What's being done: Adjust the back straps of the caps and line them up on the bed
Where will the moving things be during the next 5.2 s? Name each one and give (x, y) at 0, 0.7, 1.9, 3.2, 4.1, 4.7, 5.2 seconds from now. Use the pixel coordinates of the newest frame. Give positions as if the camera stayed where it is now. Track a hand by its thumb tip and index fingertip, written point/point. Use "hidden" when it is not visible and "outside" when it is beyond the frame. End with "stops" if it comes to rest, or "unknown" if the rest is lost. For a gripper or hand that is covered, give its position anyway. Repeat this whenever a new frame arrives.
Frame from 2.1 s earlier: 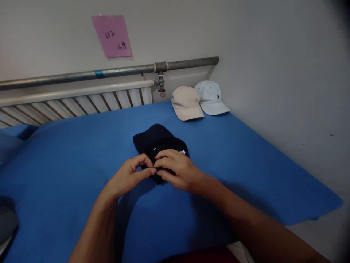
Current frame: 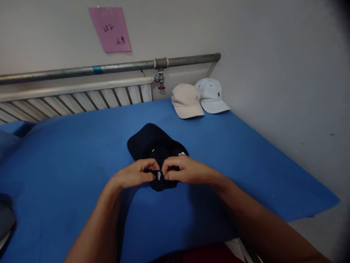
left hand: (156, 176)/(159, 174) (152, 169)/(160, 167) (159, 167)/(158, 154) (159, 166)/(157, 156) (159, 166)/(161, 159) (160, 171)/(164, 172) (164, 179)/(163, 180)
right hand: (168, 176)/(165, 179) (166, 172)/(166, 177) (167, 166)/(171, 170) (167, 163)/(165, 161) (168, 162)/(167, 164) (169, 166)/(166, 167) (170, 176)/(171, 178)

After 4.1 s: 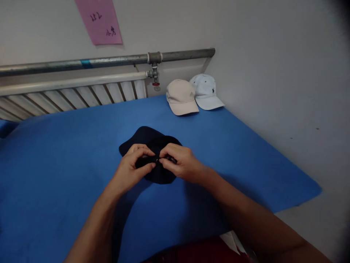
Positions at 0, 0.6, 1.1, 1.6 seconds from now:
left hand: (154, 164)/(155, 156) (155, 169)/(159, 170) (158, 177)/(158, 178) (151, 173)/(151, 176)
right hand: (162, 159)/(161, 161) (164, 164)/(160, 165) (164, 174)/(165, 175) (168, 172)/(168, 168)

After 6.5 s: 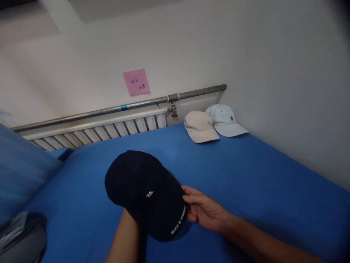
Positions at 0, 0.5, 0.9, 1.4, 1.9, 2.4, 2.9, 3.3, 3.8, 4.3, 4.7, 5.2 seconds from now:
navy baseball cap: (145, 193) (143, 195) (159, 171) (173, 132) (173, 129) (175, 132) stops
right hand: (181, 197)/(179, 190) (182, 201)/(179, 195) (189, 178)/(186, 174) (186, 140)/(189, 139) (183, 136)/(188, 137) (184, 140)/(189, 141) (187, 140)/(186, 142) (188, 140)/(187, 142) (183, 148)/(181, 144) (176, 149)/(173, 149) (173, 155)/(170, 152) (174, 170)/(170, 170)

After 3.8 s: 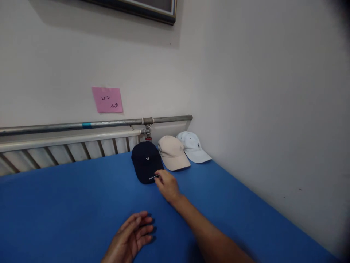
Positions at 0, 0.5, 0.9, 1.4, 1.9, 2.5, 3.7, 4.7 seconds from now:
gray baseball cap: hidden hidden hidden hidden hidden outside (148, 237) (142, 231)
left hand: (143, 215)/(147, 212) (143, 215)/(148, 212) (144, 215)/(148, 213) (132, 211)/(130, 218) outside unknown
right hand: (156, 179)/(154, 174) (148, 179)/(144, 179) (144, 188)/(140, 185) (145, 212)/(139, 212) (143, 220)/(141, 220) (144, 224)/(141, 224) (158, 220)/(153, 212) (158, 214)/(158, 207)

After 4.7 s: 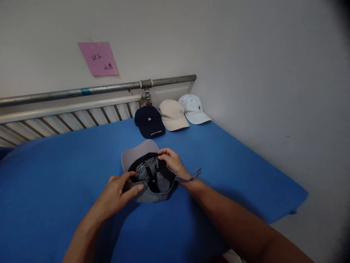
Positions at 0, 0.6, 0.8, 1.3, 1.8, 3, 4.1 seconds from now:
left hand: (141, 184)/(139, 175) (147, 187)/(149, 186) (148, 192)/(147, 198) (141, 189)/(144, 192) (142, 178)/(145, 177) (145, 179)/(145, 177) (146, 184)/(144, 183)
right hand: (159, 157)/(158, 153) (179, 185)/(171, 171) (181, 207)/(170, 205) (155, 182)/(147, 182) (150, 172)/(149, 173) (150, 180)/(152, 179) (152, 185)/(149, 178)

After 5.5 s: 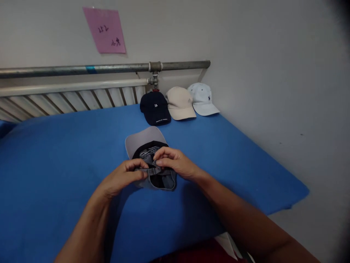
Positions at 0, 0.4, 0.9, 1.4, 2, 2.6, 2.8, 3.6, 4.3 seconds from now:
left hand: (147, 174)/(148, 172) (148, 172)/(149, 170) (152, 170)/(151, 169) (156, 176)/(155, 174) (152, 168)/(150, 170) (149, 165)/(148, 167) (150, 165)/(148, 166) (148, 169)/(146, 171) (142, 171)/(140, 173)
right hand: (156, 162)/(156, 160) (156, 163)/(157, 160) (156, 167)/(156, 167) (158, 173)/(157, 172) (153, 176)/(150, 167) (153, 172)/(150, 167) (152, 171)/(150, 166) (151, 172)/(148, 168) (154, 173)/(150, 170)

